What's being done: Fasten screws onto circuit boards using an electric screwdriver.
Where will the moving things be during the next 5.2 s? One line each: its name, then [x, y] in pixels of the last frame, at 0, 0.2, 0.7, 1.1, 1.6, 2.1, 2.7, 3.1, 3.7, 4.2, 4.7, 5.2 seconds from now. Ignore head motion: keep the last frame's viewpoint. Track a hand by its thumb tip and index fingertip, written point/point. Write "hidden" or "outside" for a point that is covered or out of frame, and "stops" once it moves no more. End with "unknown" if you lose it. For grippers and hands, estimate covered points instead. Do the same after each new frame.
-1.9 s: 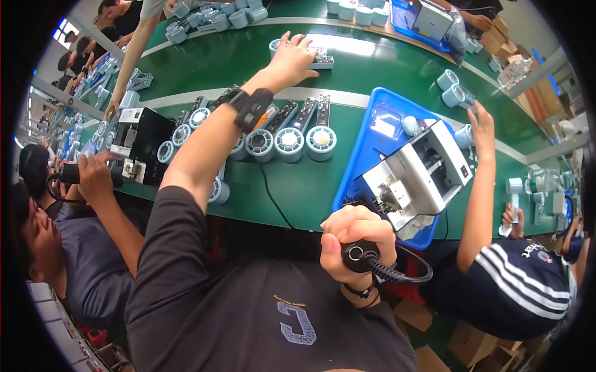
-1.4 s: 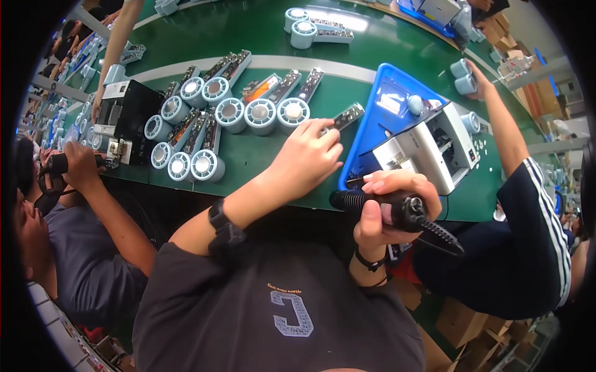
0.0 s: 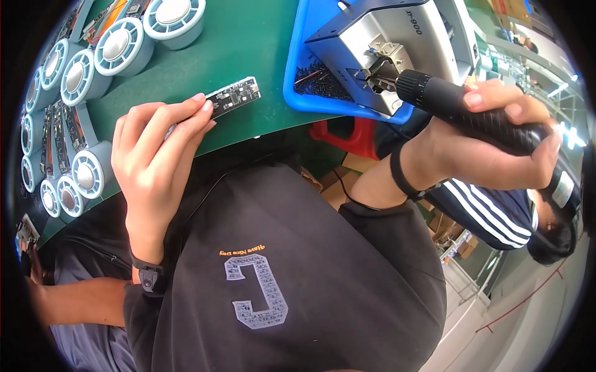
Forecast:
black electric screwdriver: [484, 121] [456, 124] [347, 127] [327, 121] [308, 117] [481, 127] [451, 119] [341, 150] [302, 151] [377, 155] [476, 129] [459, 168]
light blue handheld fan with circuit board: [196, 112] [155, 139] [109, 177] [110, 174] [111, 169] [189, 113] [183, 123] [122, 169] [119, 170] [145, 150] [219, 143] [142, 191]
left hand: [203, 125]/[203, 106] [200, 129]/[198, 114] [192, 139]/[188, 124] [191, 138]/[186, 125] [192, 137]/[186, 124] [204, 123]/[204, 109] [202, 125]/[202, 110] [193, 135]/[190, 122] [189, 138]/[186, 125] [194, 136]/[194, 118] [221, 134]/[229, 121] [213, 137]/[179, 113]
right hand: [556, 151]/[525, 113] [552, 162]/[518, 116] [520, 195]/[475, 74] [488, 184]/[437, 70] [471, 155]/[401, 45] [555, 170]/[538, 133] [546, 152]/[518, 107] [454, 238]/[461, 135] [408, 227]/[395, 99] [507, 234]/[504, 158] [546, 151]/[525, 114] [535, 229]/[517, 188]

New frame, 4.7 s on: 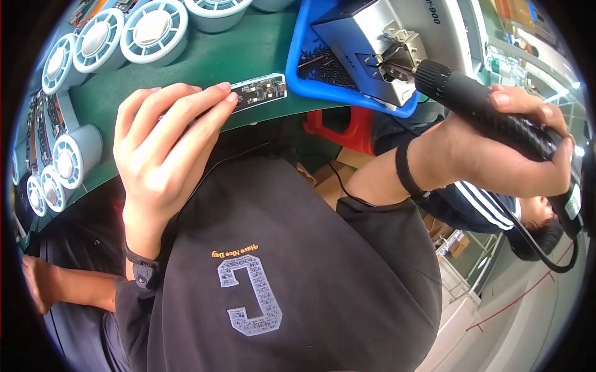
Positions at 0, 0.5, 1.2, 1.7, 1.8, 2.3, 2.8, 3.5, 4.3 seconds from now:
black electric screwdriver: [498, 121] [484, 160] [435, 169] [251, 189] [201, 195] [179, 201] [315, 200] [505, 117] [235, 257]
light blue handheld fan with circuit board: [212, 102] [193, 118] [187, 124] [175, 136] [181, 132] [180, 130] [183, 122] [207, 104] [177, 135]
left hand: [213, 114]/[223, 97] [204, 118]/[164, 87] [202, 123]/[159, 94] [189, 135]/[147, 115] [189, 134]/[151, 110] [187, 134]/[152, 110] [198, 123]/[160, 99] [217, 105]/[180, 79] [195, 138]/[154, 112]
right hand: [566, 151]/[546, 111] [558, 228]/[543, 185] [551, 288]/[551, 224] unknown

